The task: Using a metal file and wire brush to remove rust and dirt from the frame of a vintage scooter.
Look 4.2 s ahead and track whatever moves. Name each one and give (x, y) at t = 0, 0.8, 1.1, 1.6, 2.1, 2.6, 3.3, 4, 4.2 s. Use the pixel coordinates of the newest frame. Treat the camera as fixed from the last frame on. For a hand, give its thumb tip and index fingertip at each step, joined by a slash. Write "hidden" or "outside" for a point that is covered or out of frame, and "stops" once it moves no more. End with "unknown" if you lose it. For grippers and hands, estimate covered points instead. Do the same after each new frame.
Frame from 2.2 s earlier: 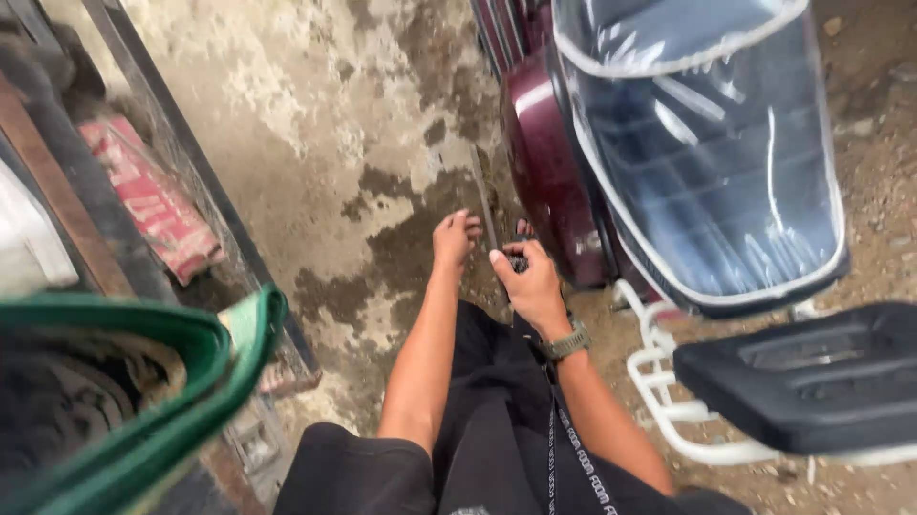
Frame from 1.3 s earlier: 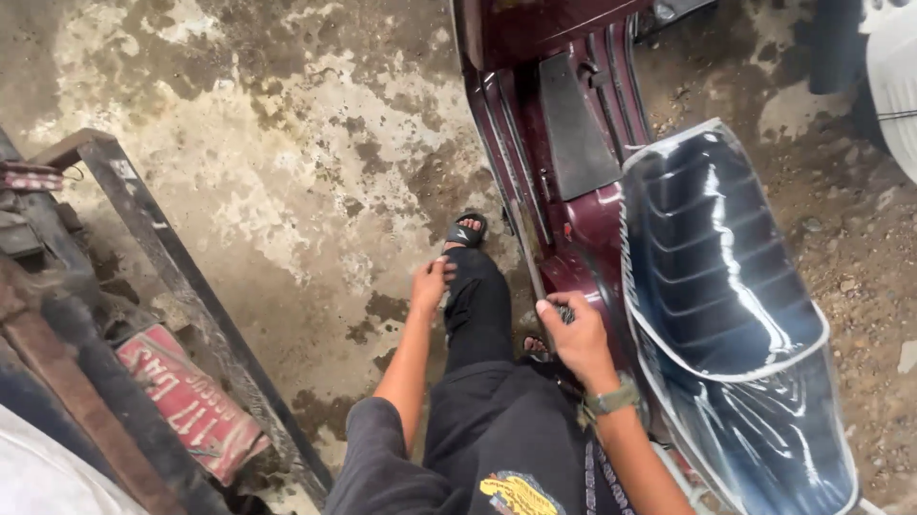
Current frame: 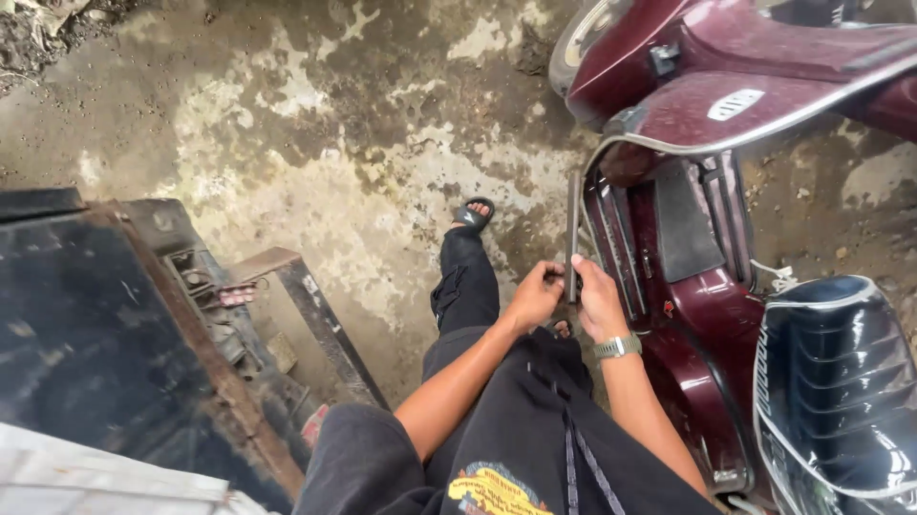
flat dark-handled wire brush: (573, 236) (511, 160) (512, 162) (507, 178) (471, 153) (458, 135) (449, 109) (462, 110) (484, 137)
small steel wool scourer: (553, 278) (479, 211) (485, 211) (471, 210) (436, 185) (415, 170) (386, 129) (403, 107) (428, 105)
left hand: (563, 281)/(564, 270) (494, 214)/(491, 207) (489, 220)/(480, 210) (469, 217)/(461, 212) (432, 188)/(427, 194) (414, 174)/(410, 185) (382, 131)/(388, 148) (397, 111)/(400, 123) (424, 110)/(425, 122)
right hand: (571, 257)/(566, 265) (511, 185)/(505, 195) (511, 187)/(505, 196) (506, 190)/(504, 207) (471, 169)/(472, 185) (459, 154)/(463, 170) (453, 134)/(456, 147) (463, 141)/(462, 155) (486, 172)/(484, 185)

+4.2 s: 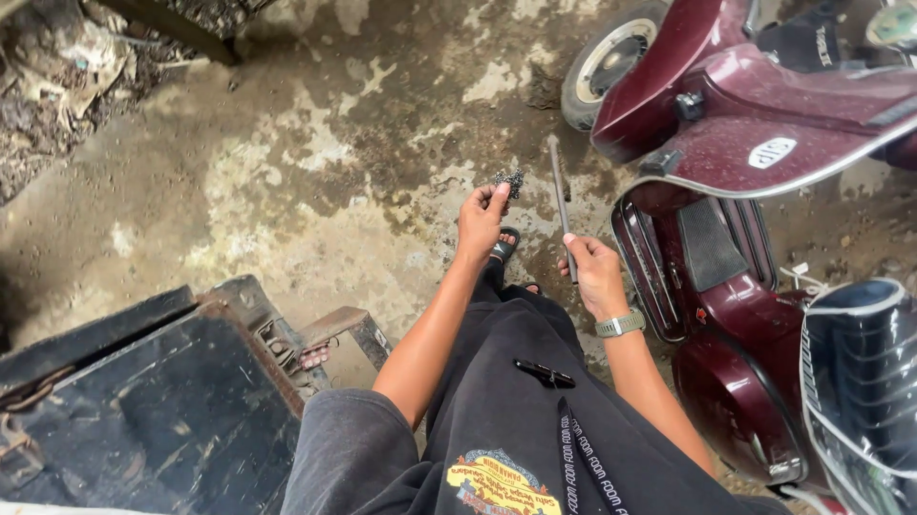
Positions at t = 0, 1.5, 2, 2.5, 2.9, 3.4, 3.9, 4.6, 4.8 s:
flat dark-handled wire brush: (562, 207) (703, 312) (652, 344) (588, 301) (598, 276) (610, 265) stops
small steel wool scourer: (506, 183) (676, 264) (677, 268) (638, 262) (609, 258) (594, 244) (582, 232) stops
left hand: (505, 188)/(502, 197) (686, 272)/(672, 263) (676, 265)/(671, 260) unknown
right hand: (568, 238)/(566, 248) (672, 316)/(674, 321) (638, 348)/(646, 347) (582, 309)/(589, 308) (593, 285)/(595, 289) (603, 275)/(603, 280) stops

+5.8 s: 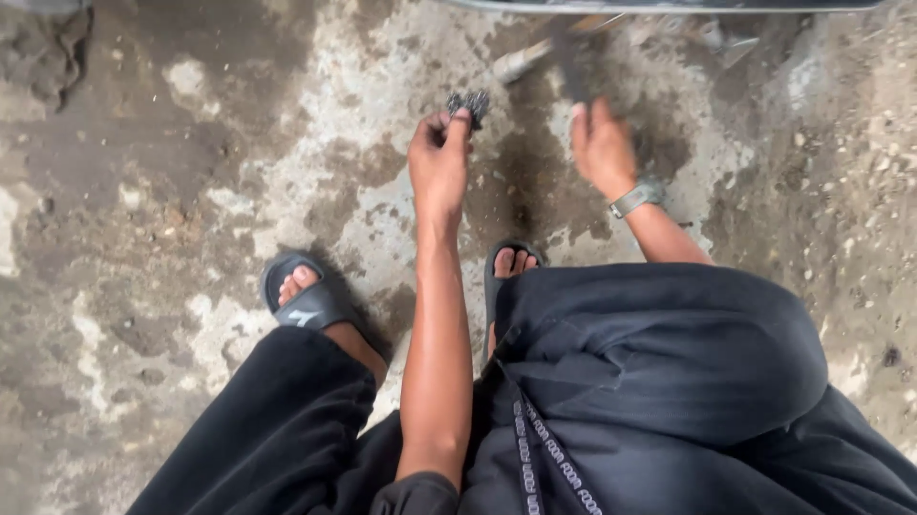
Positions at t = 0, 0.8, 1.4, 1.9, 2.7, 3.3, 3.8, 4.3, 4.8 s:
flat dark-handled wire brush: (572, 69) (575, 59) (624, 51) (603, 52) (573, 72) (598, 63) (576, 66) (590, 65) (577, 64)
small steel wool scourer: (467, 107) (480, 105) (442, 103) (423, 97) stops
left hand: (467, 118)/(463, 128) (472, 113)/(462, 120) (456, 100)/(426, 91) (610, 69)/(584, 29) (504, 36)/(504, 30) (512, 70)/(514, 61) (520, 80)/(521, 68) (536, 85)/(538, 71) (531, 78)/(534, 65)
right hand: (592, 104)/(600, 110) (587, 96)/(590, 113) (598, 90)/(593, 109) (601, 100)/(599, 116) (579, 114)/(586, 117) (586, 105)/(584, 116) (570, 112)/(570, 123) (582, 113)/(578, 123) (579, 115)/(577, 126)

